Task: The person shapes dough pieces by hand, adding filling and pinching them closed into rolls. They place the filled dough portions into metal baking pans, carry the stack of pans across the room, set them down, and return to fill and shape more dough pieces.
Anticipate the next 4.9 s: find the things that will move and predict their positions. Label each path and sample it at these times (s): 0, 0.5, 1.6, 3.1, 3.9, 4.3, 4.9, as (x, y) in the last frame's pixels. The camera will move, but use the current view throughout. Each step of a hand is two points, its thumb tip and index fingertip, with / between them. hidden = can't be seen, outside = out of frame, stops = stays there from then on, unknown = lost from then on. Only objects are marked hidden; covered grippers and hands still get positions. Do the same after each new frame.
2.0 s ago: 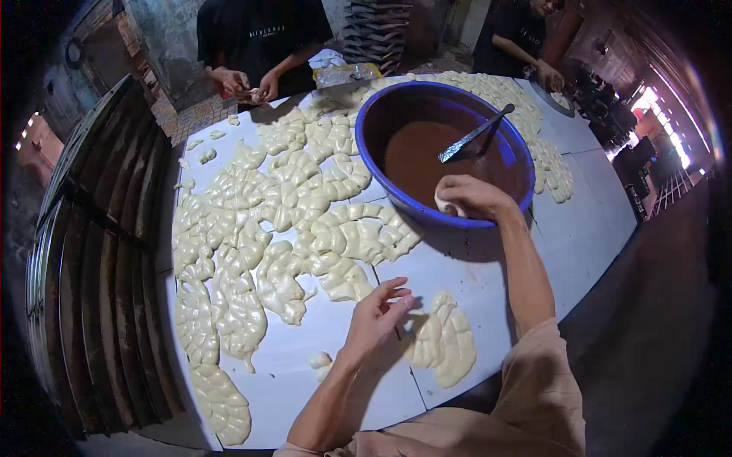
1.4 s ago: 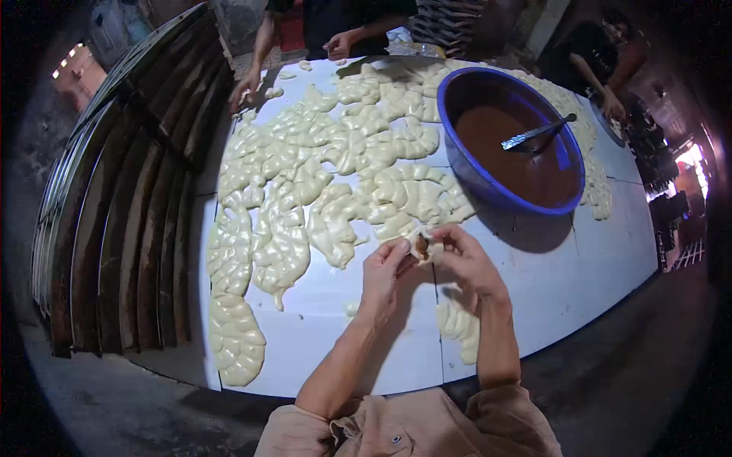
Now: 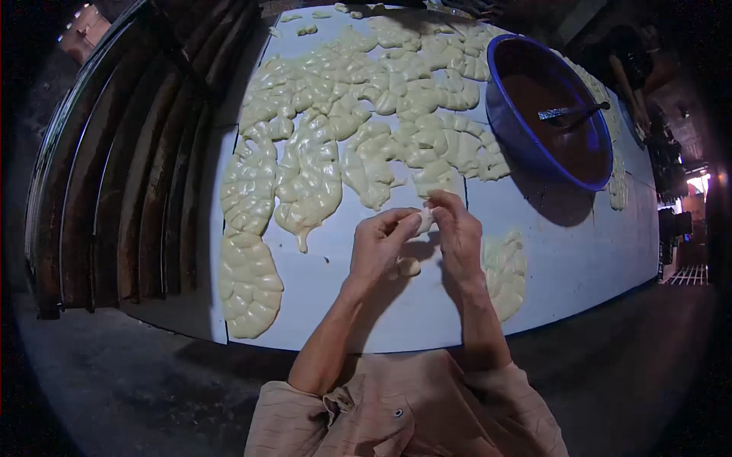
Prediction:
filled dough roll: (424, 219) (413, 253) (343, 276) hidden hidden hidden hidden
small dough roll: (409, 267) (414, 268) (350, 297) hidden hidden hidden hidden
left hand: (419, 219)/(419, 211) (399, 281)/(398, 236) unknown
right hand: (429, 210)/(431, 203) (428, 250)/(424, 239) (339, 282)/(343, 260) (58, 101)/(57, 99) (66, 87)/(71, 83) (65, 101)/(71, 92) (63, 99)/(66, 94)

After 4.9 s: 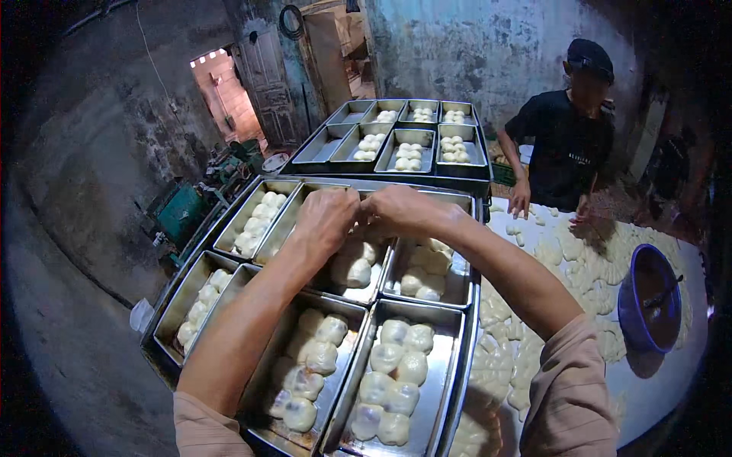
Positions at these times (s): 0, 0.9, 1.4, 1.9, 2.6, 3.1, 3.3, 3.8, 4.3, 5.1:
filled dough roll: hidden hidden hidden hidden hidden (631, 386) (635, 383) (641, 381) (660, 386) (652, 374)
left hand: (343, 206)/(342, 204) (218, 439)/(228, 444) outside outside (625, 393)/(625, 382) (631, 386)/(629, 383) (632, 388)/(635, 372) (633, 388)/(633, 382) (629, 390)/(635, 376) (659, 375)/(657, 350)
right hand: (370, 227)/(367, 221) (547, 261)/(541, 258) (577, 403)/(576, 401) (586, 424)/(584, 421) (629, 383)/(631, 378) (634, 384)/(634, 381) (640, 376)/(637, 377) (640, 383)/(638, 379) (663, 383)/(660, 377) (653, 375)/(655, 366)

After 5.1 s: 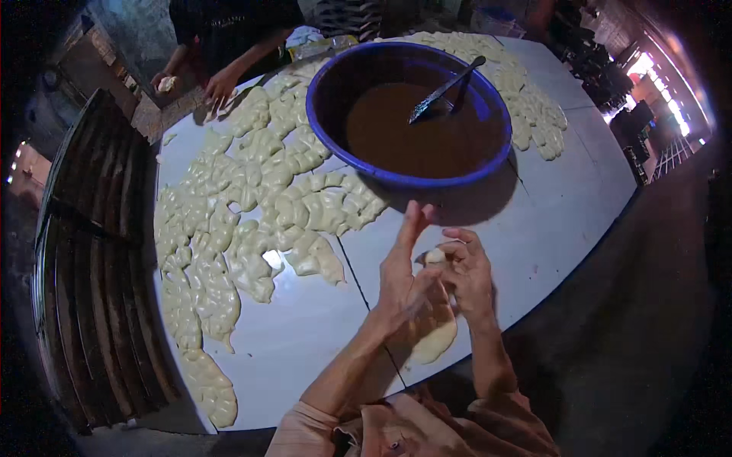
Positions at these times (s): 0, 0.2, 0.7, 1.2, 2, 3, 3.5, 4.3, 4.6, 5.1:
filled dough roll: (435, 258) (426, 253) (407, 170) (373, 205) (278, 317) (298, 341) (303, 338) stops
filled dough roll: hidden hidden hidden hidden hidden hidden hidden (448, 295) (455, 287) (508, 275)
left hand: (448, 265)/(411, 206) (450, 263)/(410, 198) (366, 261)/(364, 246) (341, 229)/(365, 220) (248, 310)/(257, 302) (277, 338)/(282, 331) (310, 331)/(298, 308) (432, 299)/(431, 268) (438, 301)/(433, 273) (446, 305)/(440, 277)
right hand: (435, 264)/(442, 237) (434, 242)/(432, 230) (400, 163)/(403, 162) (358, 177)/(356, 177) (265, 335)/(260, 319) (293, 346)/(291, 337) (433, 275)/(437, 258) (445, 296)/(449, 287) (450, 287)/(452, 277) (501, 281)/(495, 265)

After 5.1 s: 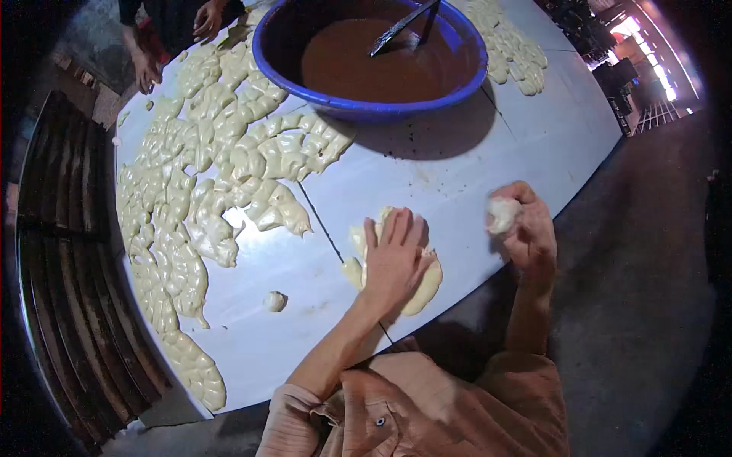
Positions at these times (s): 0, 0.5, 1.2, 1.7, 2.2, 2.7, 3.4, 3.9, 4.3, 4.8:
filled dough roll: (276, 302) (276, 302) (276, 302) (276, 302) (276, 302) (276, 302) (276, 302) (282, 315) (274, 325) (119, 360)
filled dough roll: (502, 215) (416, 221) (360, 80) (351, 82) (251, 229) (225, 274) (224, 293) (247, 325) (241, 346) (90, 385)
left hand: (431, 254)/(421, 222) (407, 244)/(397, 212) (367, 207)/(348, 178) (326, 216)/(330, 203) (237, 232)/(250, 222) (199, 259)/(213, 248) (212, 291)/(223, 276) (215, 340)/(207, 321) (213, 402)/(207, 381) unknown
right hand: (495, 222)/(485, 204) (418, 220)/(421, 200) (358, 55)/(357, 64) (328, 68)/(334, 78) (251, 232)/(249, 203) (223, 275)/(218, 255) (213, 282)/(219, 271) (253, 326)/(243, 309) (247, 361)/(242, 341) (110, 407)/(84, 377)

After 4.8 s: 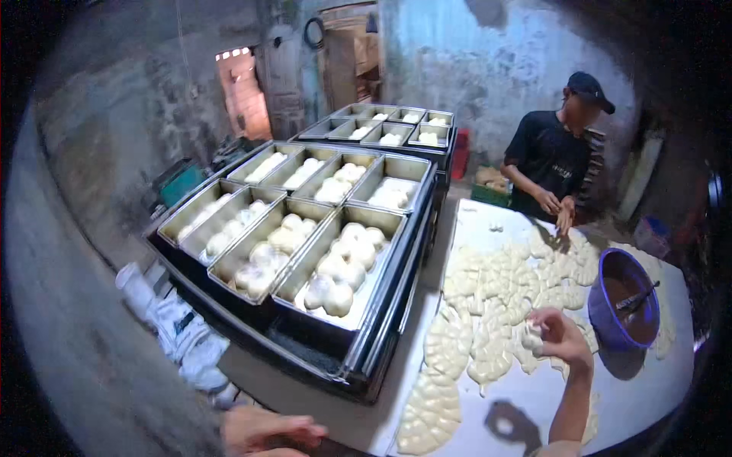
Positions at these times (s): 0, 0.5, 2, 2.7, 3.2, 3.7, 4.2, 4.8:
filled dough roll: (532, 342) (408, 156) hidden hidden hidden hidden hidden hidden
filled dough roll: (533, 329) (399, 137) hidden hidden hidden hidden hidden hidden
large metal tray of baking pans: (303, 211) (303, 211) (303, 211) (293, 204) (283, 204) (245, 193) (226, 201) (243, 210)
left hand: (297, 448)/(311, 417) (188, 259)/(193, 247) (186, 269)/(195, 258) (144, 232)/(165, 233) (138, 217)/(161, 222) (129, 183)/(147, 181) (142, 174)/(163, 183) (174, 174)/(182, 180)
right hand: (530, 355)/(534, 322) (401, 153)/(393, 140) (379, 156)/(367, 149) (388, 303)/(389, 287) (381, 316)/(400, 299) (253, 299)/(317, 286) (198, 294)/(232, 299) (188, 289)/(210, 287)

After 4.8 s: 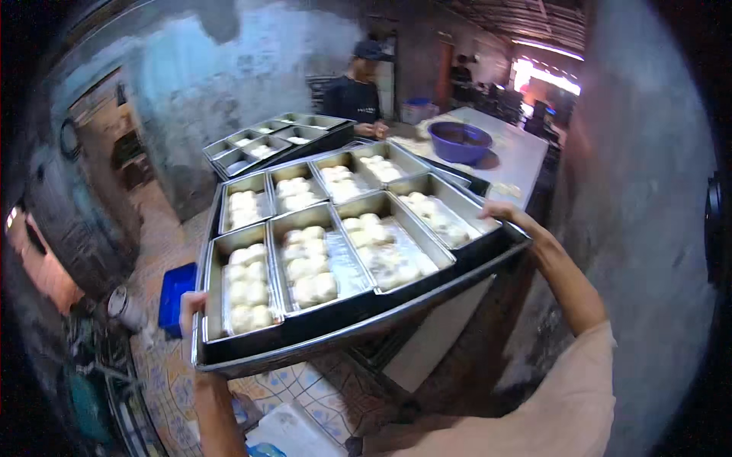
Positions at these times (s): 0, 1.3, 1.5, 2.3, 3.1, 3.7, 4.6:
large metal tray of baking pans: (337, 228) (175, 441) (174, 452) (136, 334) (172, 234) (208, 209) (231, 220)
left hand: (205, 287)/(229, 279) outside outside (125, 395)/(135, 405) (142, 259)/(141, 266) (183, 218)/(183, 222) (213, 227)/(211, 231)
right hand: (487, 216)/(476, 211) (247, 422)/(220, 395) (222, 424)/(195, 407) (172, 281)/(162, 280) (200, 215)/(203, 215) (234, 194)/(240, 195) (249, 209)/(252, 210)

